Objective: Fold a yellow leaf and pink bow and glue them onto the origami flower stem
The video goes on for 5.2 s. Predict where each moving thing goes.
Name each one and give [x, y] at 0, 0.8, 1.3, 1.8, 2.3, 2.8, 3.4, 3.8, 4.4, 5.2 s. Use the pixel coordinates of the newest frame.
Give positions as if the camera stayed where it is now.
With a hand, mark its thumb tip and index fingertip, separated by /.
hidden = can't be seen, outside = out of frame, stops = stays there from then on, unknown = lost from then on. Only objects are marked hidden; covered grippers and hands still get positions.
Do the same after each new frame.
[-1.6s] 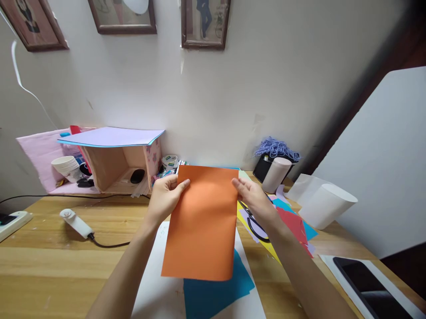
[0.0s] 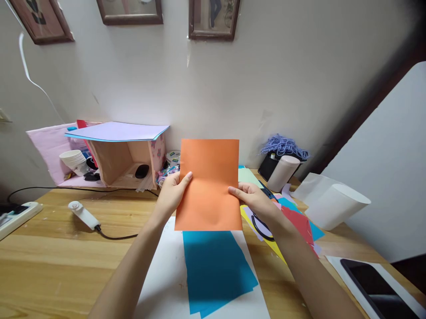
orange paper sheet: [210, 184] [209, 173] [212, 166] [213, 166] [215, 173] [224, 162] [214, 166] [220, 163] [214, 165] [220, 165]
left hand: [194, 173]/[197, 177] [192, 172]/[196, 176] [196, 176]/[196, 173] [192, 174]/[193, 173] [193, 176]/[190, 178] [223, 198]/[216, 203] [209, 196]/[202, 198] [216, 194]/[208, 202] [206, 195]/[199, 196] [201, 184]/[199, 189]
right hand: [229, 188]/[222, 194] [227, 193]/[225, 204] [225, 195]/[223, 203] [223, 209]/[221, 207] [221, 201]/[222, 206] [216, 190]/[214, 203] [253, 168]/[247, 180] [217, 196]/[214, 196] [243, 180]/[243, 182] [241, 180]/[236, 177]

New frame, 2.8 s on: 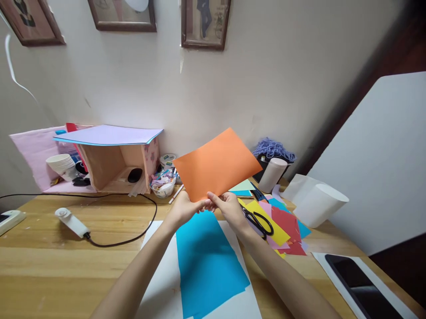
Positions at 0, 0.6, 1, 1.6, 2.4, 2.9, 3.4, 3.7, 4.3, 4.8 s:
orange paper sheet: [216, 166] [207, 169] [212, 166] [207, 168] [213, 169] [209, 170] [223, 164] [218, 166] [212, 168] [206, 163]
left hand: [215, 200]/[209, 205] [203, 198]/[195, 201] [209, 196]/[201, 205] [199, 197]/[192, 199] [195, 187]/[192, 192] [204, 194]/[204, 204] [188, 186]/[187, 191] [188, 183]/[189, 185] [188, 181]/[187, 185] [184, 179]/[181, 183]
right hand: [208, 193]/[207, 206] [243, 170]/[239, 182] [209, 198]/[207, 199] [234, 182]/[235, 184] [232, 183]/[228, 180] [227, 185]/[227, 188] [238, 181]/[239, 182] [238, 179]/[235, 181] [237, 177]/[238, 186] [247, 169]/[250, 192]

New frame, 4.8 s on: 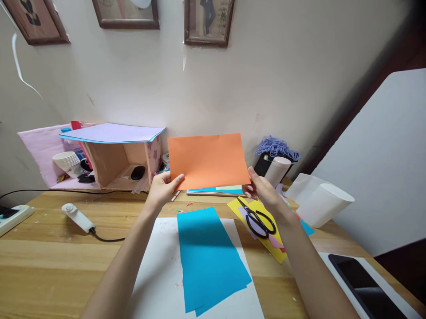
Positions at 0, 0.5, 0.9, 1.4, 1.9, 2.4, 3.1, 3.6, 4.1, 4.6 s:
orange paper sheet: [208, 161] [210, 162] [212, 160] [224, 167] [212, 164] [208, 168] [217, 221] [219, 213] [214, 234] [218, 271]
left hand: [186, 176]/[184, 181] [186, 177]/[185, 179] [193, 178]/[192, 178] [210, 193]/[204, 188] [202, 190]/[196, 188] [194, 192]/[191, 188] [190, 189]/[187, 184] [218, 195]/[212, 193] [196, 197]/[194, 192] [165, 238]/[177, 231]
right hand: [250, 168]/[253, 190] [251, 167]/[238, 185] [237, 177]/[235, 181] [212, 195]/[210, 197] [224, 186]/[224, 191] [249, 174]/[248, 177] [232, 205]/[236, 210] [224, 195]/[237, 201] [225, 198]/[235, 210] [250, 238]/[263, 248]

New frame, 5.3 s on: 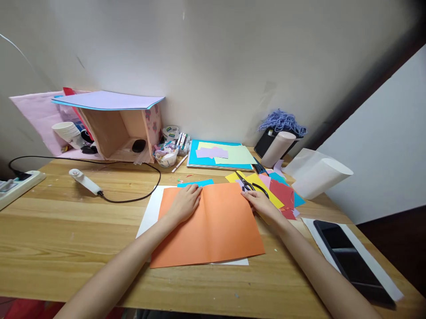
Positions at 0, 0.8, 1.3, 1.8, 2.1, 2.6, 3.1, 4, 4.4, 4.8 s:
orange paper sheet: [208, 225] [208, 228] [208, 218] [204, 208] [205, 209] [205, 210] [210, 205] [232, 206] [243, 212] [224, 202]
left hand: [200, 197]/[203, 190] [201, 196]/[204, 190] [201, 201]/[200, 186] [199, 198]/[200, 185] [198, 197]/[201, 184] [197, 196]/[200, 183] [205, 213]/[204, 192] [206, 212]/[204, 191] [206, 212]/[204, 191] [199, 197]/[204, 193]
right hand: [240, 192]/[247, 201] [243, 208]/[248, 221] [237, 194]/[237, 202] [234, 191]/[234, 196] [235, 192]/[236, 186] [235, 201]/[238, 190] [238, 194]/[239, 188] [242, 216]/[242, 201] [253, 229]/[254, 213] [238, 218]/[235, 202]

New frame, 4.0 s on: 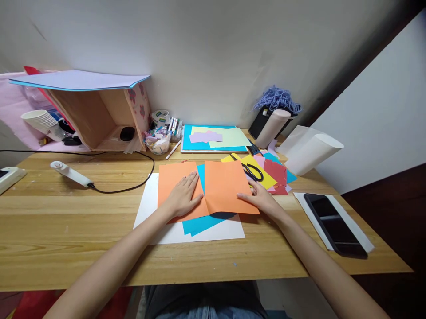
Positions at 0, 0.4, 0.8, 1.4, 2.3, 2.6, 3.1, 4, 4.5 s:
orange paper sheet: [228, 187] [239, 192] [220, 184] [190, 192] [205, 180] [210, 195] [212, 205] stops
orange paper half sheet: [178, 189] [181, 190] [176, 190] [158, 211] [223, 225] stops
left hand: [202, 195]/[200, 175] [202, 195]/[200, 175] [194, 181]/[199, 176] [165, 172]/[155, 163] [180, 169]/[179, 166] [190, 177]/[192, 175] [194, 188]/[197, 180] [198, 191]/[202, 177] [199, 192]/[202, 177]
right hand: [238, 195]/[237, 182] [249, 206]/[249, 191] [234, 197]/[231, 182] [211, 194]/[207, 182] [224, 181]/[223, 176] [224, 182]/[218, 173] [232, 186]/[217, 180] [225, 202]/[211, 200] [223, 202]/[210, 201]

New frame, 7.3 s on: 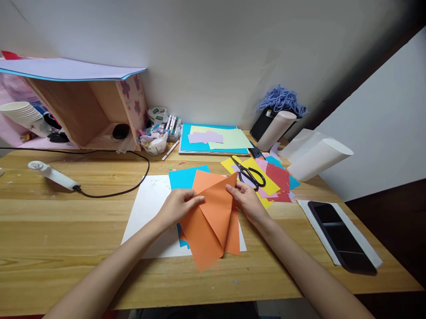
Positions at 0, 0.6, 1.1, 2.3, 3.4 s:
left hand: [204, 197]/[194, 208] [207, 199]/[193, 210] [206, 200]/[193, 211] [202, 200]/[187, 207] [202, 199]/[186, 205]
right hand: [228, 186]/[223, 182] [229, 185]/[223, 186] [233, 182]/[234, 185] [238, 178]/[238, 183] [231, 182]/[229, 190]

